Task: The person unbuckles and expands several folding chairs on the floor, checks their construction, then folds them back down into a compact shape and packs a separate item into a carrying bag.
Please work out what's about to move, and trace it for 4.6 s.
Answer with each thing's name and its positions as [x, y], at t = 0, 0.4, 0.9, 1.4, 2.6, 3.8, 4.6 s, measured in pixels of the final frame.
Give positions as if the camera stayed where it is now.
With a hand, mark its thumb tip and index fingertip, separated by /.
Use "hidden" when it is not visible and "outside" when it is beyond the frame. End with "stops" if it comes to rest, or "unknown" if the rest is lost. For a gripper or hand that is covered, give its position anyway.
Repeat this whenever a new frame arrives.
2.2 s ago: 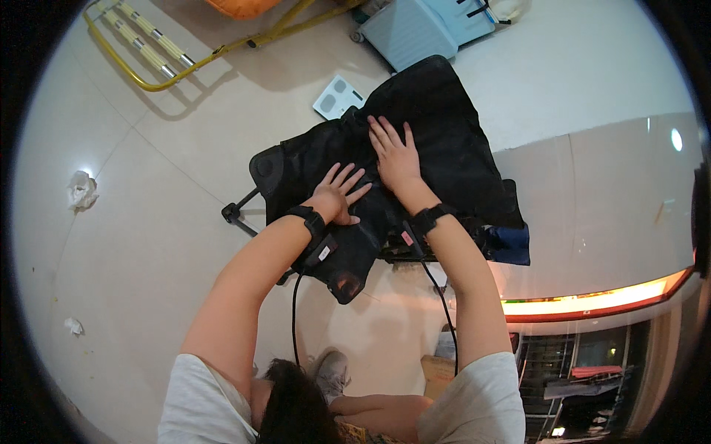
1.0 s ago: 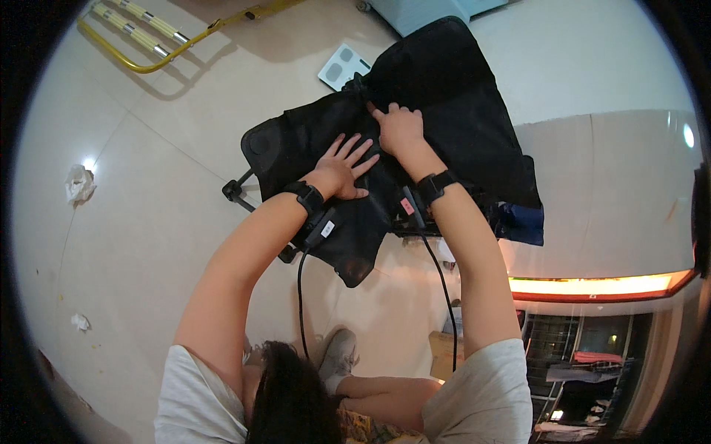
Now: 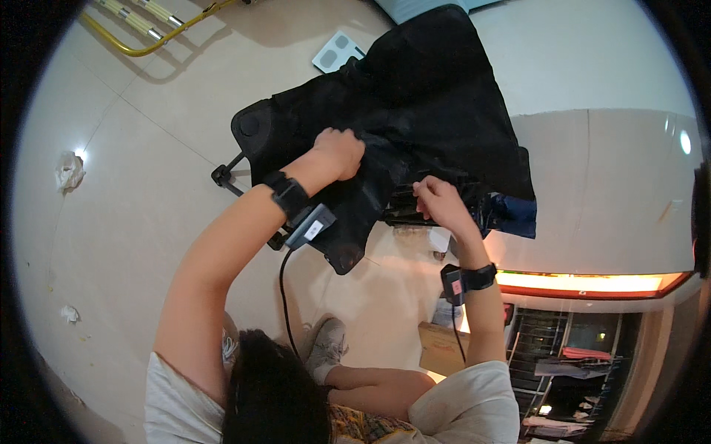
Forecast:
black folding camping chair: [383, 131] [392, 139] [391, 141] [392, 150] [383, 154] [398, 128] [374, 121]
left hand: [354, 167]/[355, 150] [286, 100]/[271, 95] [302, 162]/[279, 169] [295, 187]/[282, 189] [344, 100]/[333, 83] [423, 77]/[397, 84] [348, 125]/[348, 99]
right hand: [416, 183]/[417, 190] [420, 182]/[425, 167] [431, 169]/[431, 164] [426, 241]/[420, 215] [367, 173]/[376, 131] [406, 148]/[419, 99] [396, 124]/[404, 78]

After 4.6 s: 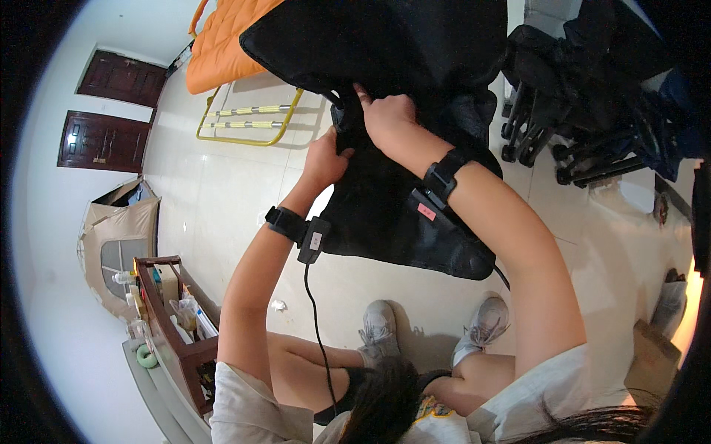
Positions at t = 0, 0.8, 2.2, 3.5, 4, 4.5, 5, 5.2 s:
black folding camping chair: [405, 117] [405, 108] [411, 127] [377, 129] [375, 121] [388, 106] stops
left hand: [351, 150]/[340, 133] [339, 85]/[323, 97] [356, 135]/[333, 110] [319, 153]/[322, 114] [328, 139]/[312, 110] [391, 118]/[401, 92] [418, 126]/[408, 80] [416, 114]/[404, 74]
right hand: [380, 124]/[356, 86] [374, 121]/[348, 89] [470, 132]/[483, 109] [430, 137]/[444, 104] [404, 92]/[430, 56] [422, 95]/[430, 82] [428, 82]/[443, 83] [432, 80]/[445, 76]

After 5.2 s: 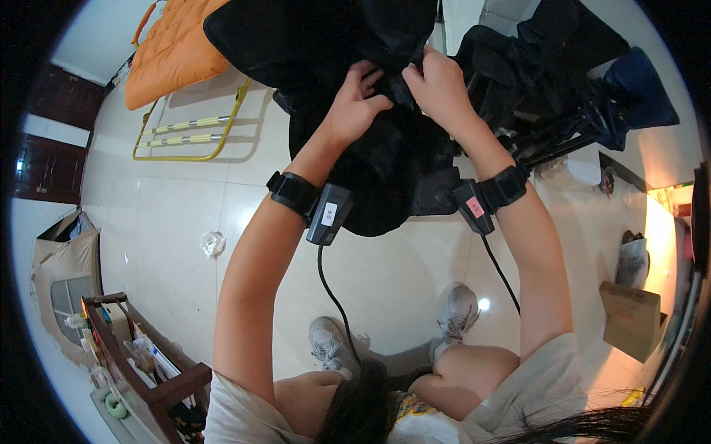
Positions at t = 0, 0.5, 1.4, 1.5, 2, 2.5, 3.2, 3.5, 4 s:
black folding camping chair: [361, 94] [362, 95] [368, 86] [368, 85] [360, 81] [351, 96] [341, 110] [348, 115] [345, 108]
left hand: [391, 102]/[374, 63] [394, 112]/[388, 57] [414, 93]/[401, 31] [410, 85]/[391, 27] [378, 62]/[356, 0] [298, 125]/[284, 101] [272, 126]/[306, 119] [281, 136]/[312, 137] [332, 140]/[325, 142]
right hand: [408, 66]/[419, 63] [413, 85]/[421, 66] [422, 96]/[429, 47] [422, 95]/[430, 46] [413, 96]/[426, 44] [406, 120]/[428, 69] [405, 111]/[398, 85] [408, 120]/[395, 104] [394, 123]/[385, 104]

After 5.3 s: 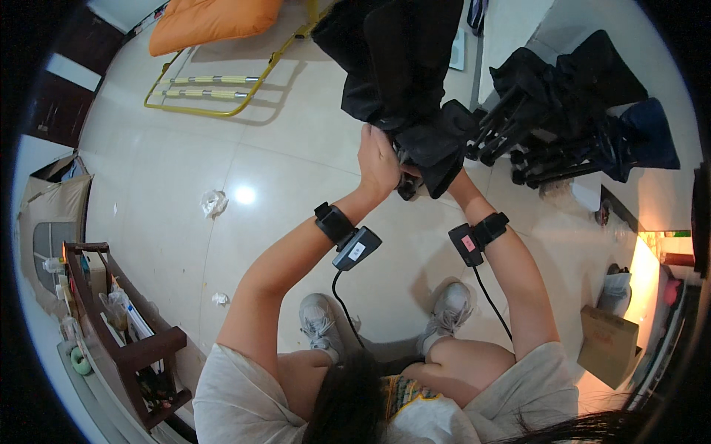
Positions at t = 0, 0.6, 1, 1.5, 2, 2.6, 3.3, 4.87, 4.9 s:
black folding camping chair: [400, 89] [398, 98] [418, 109] [407, 107] [405, 107] [399, 112] [411, 109] [572, 133] [575, 134]
left hand: [379, 127]/[385, 125] [359, 91]/[352, 69] [370, 96]/[368, 86] [357, 64]/[359, 50] [357, 104]/[359, 87] [366, 138]/[366, 119] [374, 144]/[374, 126] [530, 160]/[533, 153] [530, 161]/[533, 153]
right hand: [401, 169]/[407, 131] [415, 174]/[416, 134] [399, 173]/[425, 152] [416, 164]/[431, 154] [418, 165]/[430, 160] [414, 168]/[425, 151] [418, 161]/[427, 148] [543, 170]/[552, 161] [543, 170]/[551, 161]

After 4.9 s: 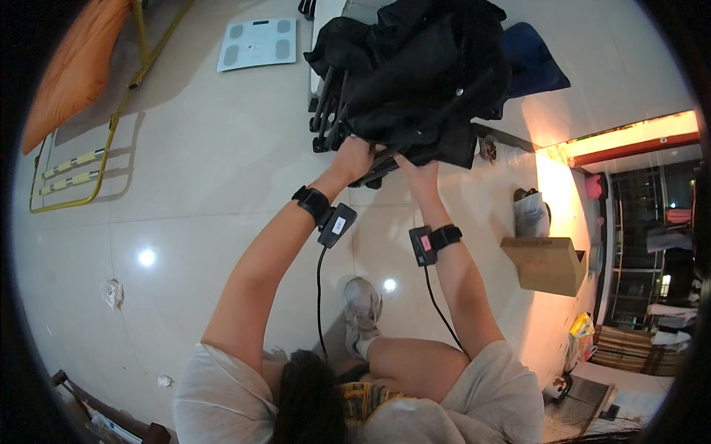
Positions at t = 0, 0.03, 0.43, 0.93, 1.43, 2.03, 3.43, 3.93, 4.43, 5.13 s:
black folding camping chair: [422, 98] [426, 97] [419, 98] [415, 103] [404, 106] [404, 106] hidden hidden hidden hidden
purple HAPPY TIME racket bag: [307, 7] [307, 7] [307, 7] [307, 7] [307, 7] [307, 7] [307, 7] [307, 7] [307, 7] outside
left hand: [378, 145]/[380, 135] [379, 146]/[381, 134] [371, 146]/[366, 147] [312, 172]/[301, 179] [204, 219]/[199, 238] [172, 210]/[175, 229] unknown
right hand: [395, 153]/[406, 137] [396, 153]/[405, 138] [393, 155]/[401, 143] [383, 177]/[407, 174] [276, 213]/[291, 229] [206, 189]/[216, 204] unknown

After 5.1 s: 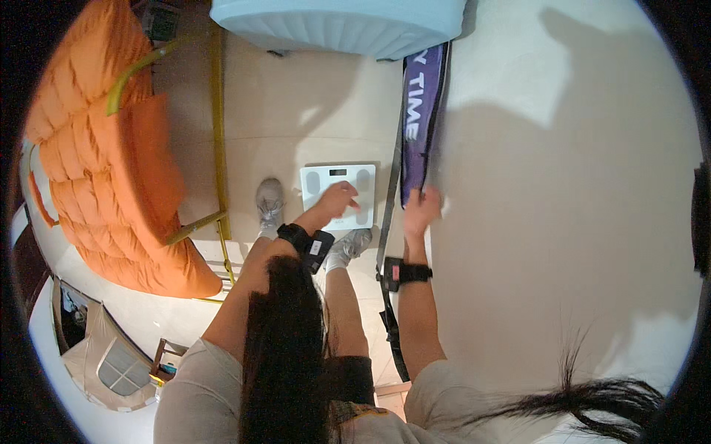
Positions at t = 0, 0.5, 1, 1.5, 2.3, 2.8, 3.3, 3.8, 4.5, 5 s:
purple HAPPY TIME racket bag: [422, 109] [468, 160] [456, 199] [471, 113] outside outside outside outside outside outside
left hand: [352, 188]/[352, 194] [474, 243]/[460, 228] [445, 372]/[439, 285] [436, 307]/[470, 103] unknown
right hand: [410, 187]/[415, 192] [554, 309]/[546, 325] [613, 392]/[608, 386] unknown

